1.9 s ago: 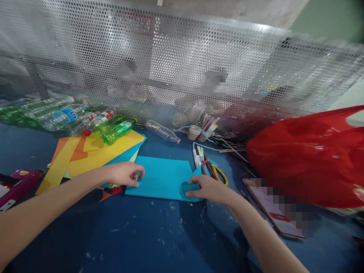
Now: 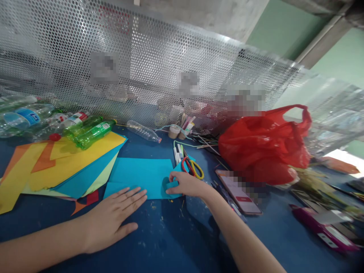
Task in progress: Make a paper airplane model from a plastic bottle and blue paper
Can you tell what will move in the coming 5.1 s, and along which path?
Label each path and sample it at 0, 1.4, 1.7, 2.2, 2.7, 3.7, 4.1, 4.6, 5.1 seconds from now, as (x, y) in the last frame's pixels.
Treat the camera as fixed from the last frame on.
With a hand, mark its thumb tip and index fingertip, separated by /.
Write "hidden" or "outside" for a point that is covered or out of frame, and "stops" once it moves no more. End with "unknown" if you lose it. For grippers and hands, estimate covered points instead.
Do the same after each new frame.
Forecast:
right hand: (168, 192)/(170, 184) (167, 191)/(172, 186) (167, 191)/(173, 186) (167, 190)/(172, 186) (168, 190)/(173, 187) (168, 199)/(161, 168) (185, 196)/(172, 167) (150, 195)/(154, 186) (151, 195)/(154, 185)

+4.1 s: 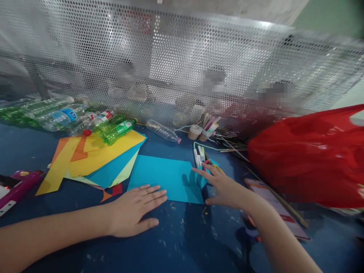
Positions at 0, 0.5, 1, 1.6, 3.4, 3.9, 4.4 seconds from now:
large blue paper sheet: (163, 178) (163, 178) (163, 178) (164, 178) (188, 159) (167, 166) (163, 159)
right hand: (206, 202)/(192, 169) (169, 195)/(173, 187) (171, 195)/(174, 186) (171, 195)/(174, 186) (200, 157)/(199, 156) (187, 164)/(186, 157) unknown

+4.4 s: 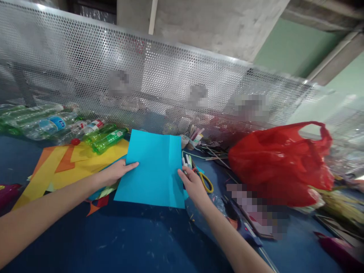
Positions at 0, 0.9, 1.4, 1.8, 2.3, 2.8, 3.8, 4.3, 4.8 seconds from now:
large blue paper sheet: (152, 168) (145, 160) (141, 141) (136, 135) (141, 139) stops
red and yellow handled scissors: hidden (204, 174) (189, 172) (181, 184) (179, 182) stops
left hand: (140, 161)/(142, 160) (135, 156)/(137, 156) (126, 142)/(129, 142) (122, 138)/(124, 137) (127, 141)/(128, 139) stops

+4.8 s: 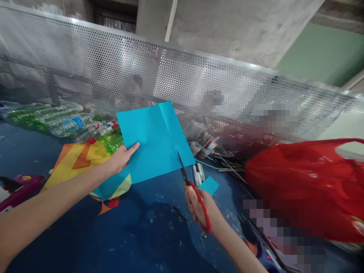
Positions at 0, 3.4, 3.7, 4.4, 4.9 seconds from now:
large blue paper sheet: (154, 142) (163, 149) (163, 149) (162, 149) (163, 152)
left hand: (140, 143)/(141, 140) (146, 147)/(149, 141) (146, 147)/(149, 141) (146, 147)/(148, 143) (149, 151)/(150, 145)

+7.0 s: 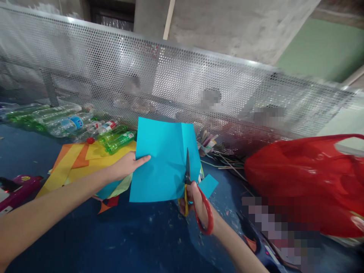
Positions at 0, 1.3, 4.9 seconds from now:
large blue paper sheet: (166, 161) (164, 161) (168, 181)
left hand: (151, 156)/(153, 160) (151, 155)/(154, 155) (156, 169)/(157, 169)
right hand: (190, 181)/(181, 202) (188, 180)/(189, 201) unknown

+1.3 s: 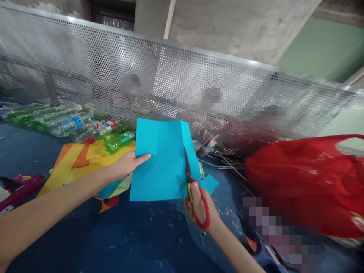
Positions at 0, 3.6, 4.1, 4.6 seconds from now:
large blue paper sheet: (165, 161) (169, 181) (166, 178) (173, 181)
left hand: (152, 155)/(155, 155) (157, 168)/(157, 169) (157, 167)/(156, 170) (151, 152)/(146, 138)

